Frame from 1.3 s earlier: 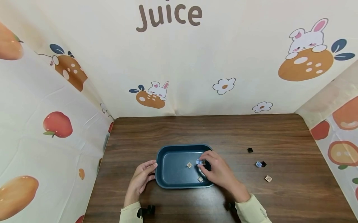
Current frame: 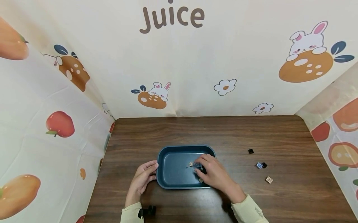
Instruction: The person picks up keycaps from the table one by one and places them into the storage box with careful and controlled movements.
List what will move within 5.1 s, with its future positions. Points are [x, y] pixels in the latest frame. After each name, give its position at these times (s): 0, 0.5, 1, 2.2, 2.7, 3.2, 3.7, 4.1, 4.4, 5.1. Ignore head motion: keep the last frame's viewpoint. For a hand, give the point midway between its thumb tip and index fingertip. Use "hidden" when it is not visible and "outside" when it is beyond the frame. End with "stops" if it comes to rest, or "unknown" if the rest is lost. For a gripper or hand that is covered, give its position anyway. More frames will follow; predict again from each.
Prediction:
beige keycap: [269, 180] [269, 180] [269, 180] [269, 180] [270, 180] [270, 179] [271, 179] [271, 178] [269, 178] [257, 170]
right hand: [195, 168] [212, 160] [247, 162] [269, 181] [269, 182] [269, 182] [270, 182] [271, 181] [268, 179] [256, 172]

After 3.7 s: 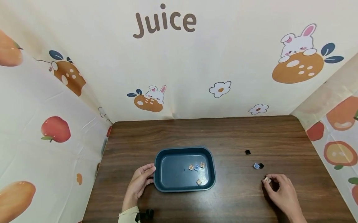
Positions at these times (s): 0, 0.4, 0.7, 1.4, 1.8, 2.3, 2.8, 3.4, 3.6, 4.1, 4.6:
beige keycap: [267, 180] [267, 179] [266, 178] [253, 171] [242, 168] [231, 163] [224, 162] [215, 162] [212, 163] [206, 163] [200, 164]
right hand: [267, 183] [268, 182] [265, 180] [253, 173] [242, 169] [231, 164] [224, 164] [214, 164] [211, 165] [206, 165] [199, 167]

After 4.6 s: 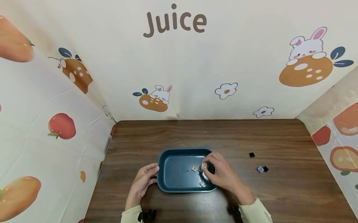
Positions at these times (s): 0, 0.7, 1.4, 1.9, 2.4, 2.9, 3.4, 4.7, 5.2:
beige keycap: [204, 165] [199, 168] stops
right hand: [203, 168] [197, 170] [200, 169] [227, 162] [255, 167] [267, 172] [268, 173] [269, 171] [263, 168]

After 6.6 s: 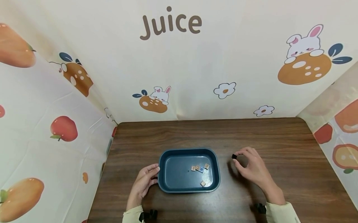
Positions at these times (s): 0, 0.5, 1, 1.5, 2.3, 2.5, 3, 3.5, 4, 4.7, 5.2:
black keycap: [234, 157] [224, 157] [218, 158] [210, 160] [206, 162] [205, 163] [199, 167] [198, 168] [198, 177] stops
right hand: [236, 160] [227, 159] [219, 161] [211, 164] [207, 166] [206, 166] [200, 170] [199, 171] [202, 169] [219, 161] [232, 159]

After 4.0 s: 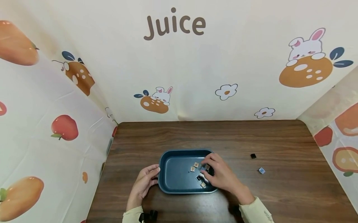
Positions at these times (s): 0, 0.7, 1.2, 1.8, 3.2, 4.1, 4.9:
right hand: [202, 170] [220, 162] [233, 161] [249, 164] [261, 171] [262, 174] [264, 174]

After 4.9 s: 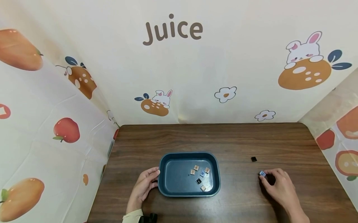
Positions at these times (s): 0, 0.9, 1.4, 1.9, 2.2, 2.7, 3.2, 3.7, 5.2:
blue keycap: [262, 173] [252, 166] [240, 161] [226, 160] [218, 161] [205, 165] [194, 173] [193, 181] [193, 181]
right hand: [265, 178] [254, 169] [242, 165] [228, 164] [219, 165] [206, 169] [194, 176] [196, 174] [257, 162]

